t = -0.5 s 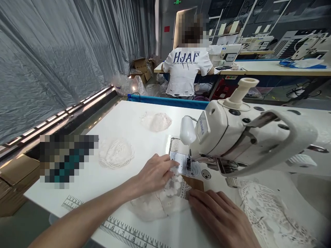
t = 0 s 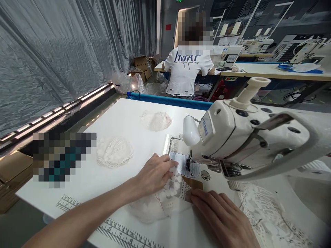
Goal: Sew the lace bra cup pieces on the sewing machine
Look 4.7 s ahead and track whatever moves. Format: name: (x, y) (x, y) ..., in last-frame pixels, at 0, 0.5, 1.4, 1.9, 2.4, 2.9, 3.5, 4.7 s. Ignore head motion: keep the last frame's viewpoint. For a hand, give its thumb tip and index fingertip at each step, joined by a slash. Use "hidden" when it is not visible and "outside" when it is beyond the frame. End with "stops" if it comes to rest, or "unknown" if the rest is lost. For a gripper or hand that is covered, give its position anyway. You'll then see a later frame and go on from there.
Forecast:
white lace bra cup piece: (160, 198) (161, 199) (161, 199) (161, 196) (161, 198) (160, 197) (160, 182) (165, 156)
left hand: (171, 170)/(178, 164) (171, 171)/(177, 164) (171, 169)/(177, 162) (169, 164)/(174, 153) (168, 162)/(173, 155) (167, 161)/(173, 154) (164, 153)/(173, 149) (191, 183)/(198, 187)

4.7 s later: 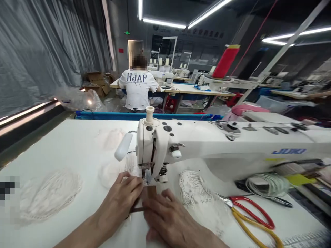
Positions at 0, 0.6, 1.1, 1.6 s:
white lace bra cup piece: (199, 196) (223, 236) (176, 210) (187, 194)
left hand: (143, 189)/(149, 191) (139, 188)/(146, 191) (138, 187)/(144, 189) (137, 186)/(142, 189)
right hand: (144, 234)/(148, 219) (204, 194)/(205, 206) (178, 211)/(171, 210) (187, 193)/(179, 188)

